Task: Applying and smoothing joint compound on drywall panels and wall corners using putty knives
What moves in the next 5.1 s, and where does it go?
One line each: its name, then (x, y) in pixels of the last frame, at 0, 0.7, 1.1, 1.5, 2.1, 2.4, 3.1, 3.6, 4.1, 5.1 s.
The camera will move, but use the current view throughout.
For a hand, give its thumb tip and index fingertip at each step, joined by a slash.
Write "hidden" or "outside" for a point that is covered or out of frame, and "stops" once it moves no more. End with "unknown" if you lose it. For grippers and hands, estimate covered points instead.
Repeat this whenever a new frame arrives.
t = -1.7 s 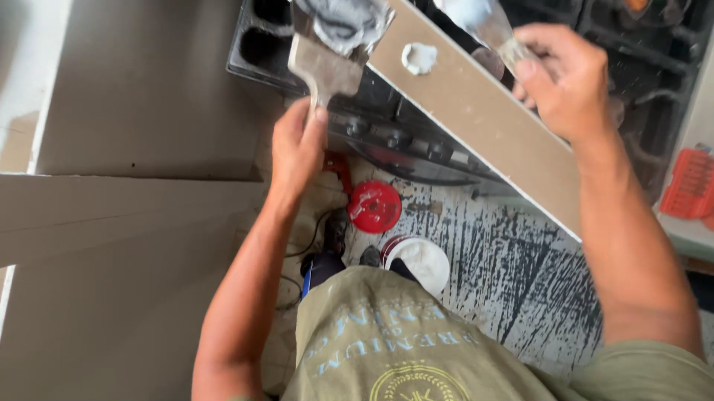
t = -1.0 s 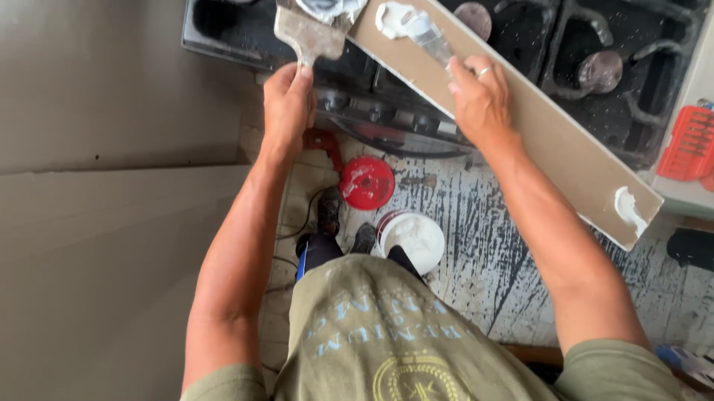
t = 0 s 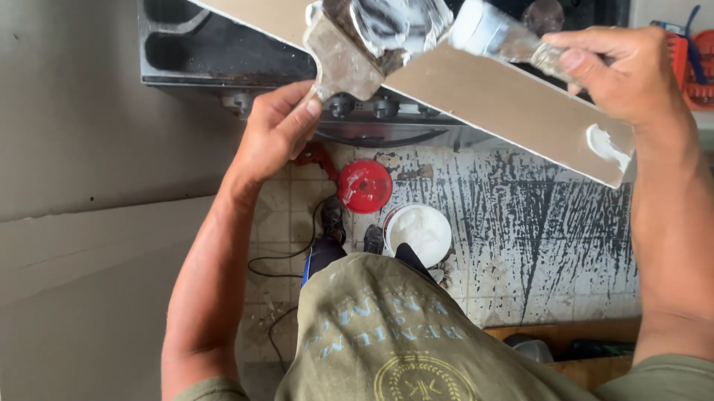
wide taping knife: (363, 50) (429, 69) (456, 88) (417, 66) (432, 77) (445, 75) (421, 68) (444, 59) (430, 37) (426, 78)
narrow putty knife: (513, 42) (526, 48) (518, 65) (708, 171) (634, 199) (623, 208) (673, 201) (646, 188) (614, 192) (591, 198)
long brown drywall strip: (446, 76) (446, 76) (446, 76) (446, 76) (446, 76) (446, 76) (488, 92) (406, 54) (406, 32) (478, 87)
left hand: (318, 101)/(334, 93) (383, 128)/(389, 131) (412, 150)/(418, 133) (392, 118)/(384, 137) (465, 134)/(456, 129) (467, 133)/(460, 126) (446, 120)/(444, 112) (450, 119)/(442, 118) (434, 104)/(432, 98) (452, 133)/(452, 128)
right hand: (559, 53)/(551, 39) (558, 72)/(543, 55) (553, 94)/(540, 66) outside/(705, 153) (620, 225)/(626, 214) (602, 240)/(622, 230) (630, 210)/(638, 209) (618, 195)/(621, 206) (591, 201)/(590, 203) (573, 222)/(577, 212)

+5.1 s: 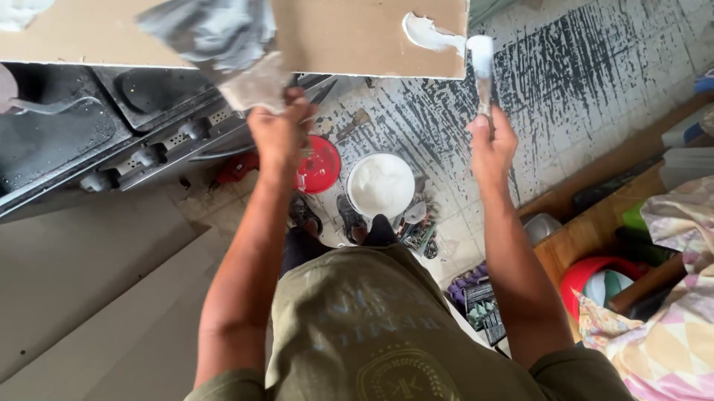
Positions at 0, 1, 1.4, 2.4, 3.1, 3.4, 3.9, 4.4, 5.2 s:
wide taping knife: (234, 58) (312, 129) (338, 152) (325, 257) (303, 272) stops
narrow putty knife: (483, 84) hidden hidden (389, 208) (376, 202) (370, 204) (367, 196) (371, 198) (384, 175)
right hand: (477, 118)/(478, 105) (466, 143)/(475, 139) (473, 214)/(476, 201) (408, 214)/(404, 213) (388, 200)/(391, 203) (383, 204)/(386, 209) (378, 199)/(384, 202) (382, 200)/(386, 204) (384, 181)/(383, 183)

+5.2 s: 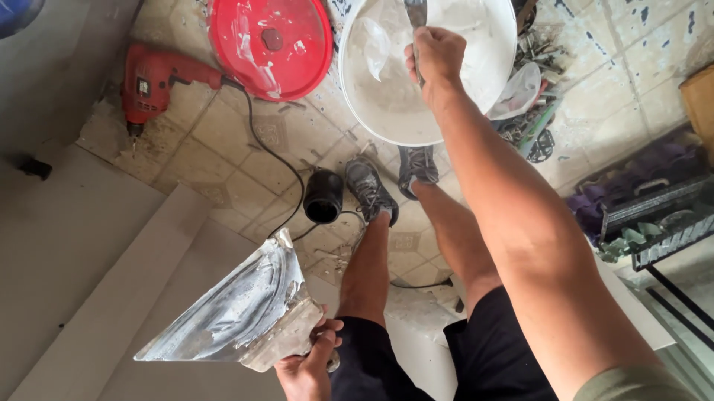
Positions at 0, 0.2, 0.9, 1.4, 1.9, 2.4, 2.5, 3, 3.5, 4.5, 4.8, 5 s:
left hand: (329, 330)/(326, 314) (329, 328)/(327, 313) outside unknown

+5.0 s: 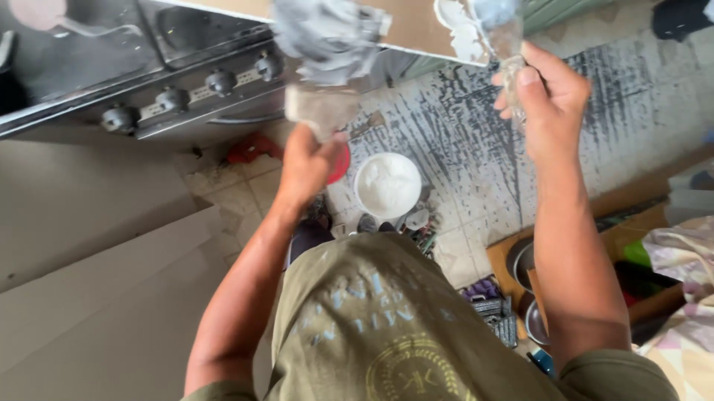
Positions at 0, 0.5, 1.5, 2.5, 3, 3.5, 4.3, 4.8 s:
wide taping knife: (326, 67) (341, 8) (315, 34) (312, 95) (274, 85) (45, 134) (103, 134) (282, 205)
narrow putty knife: (508, 45) (495, 35) (499, 71) (339, 49) (283, 32) outside outside (404, 160)
left hand: (344, 136)/(339, 128) (367, 52)/(363, 52) (329, 103)/(334, 95) (306, 161)/(305, 160) (283, 146)/(279, 143) (146, 157)/(165, 191) (172, 170)/(183, 200) (290, 251)/(279, 259)
right hand: (517, 75)/(513, 49) (517, 63)/(516, 44) (501, 105)/(496, 93) (369, 78)/(367, 73) (321, 61)/(319, 60) outside outside (419, 184)/(420, 169)

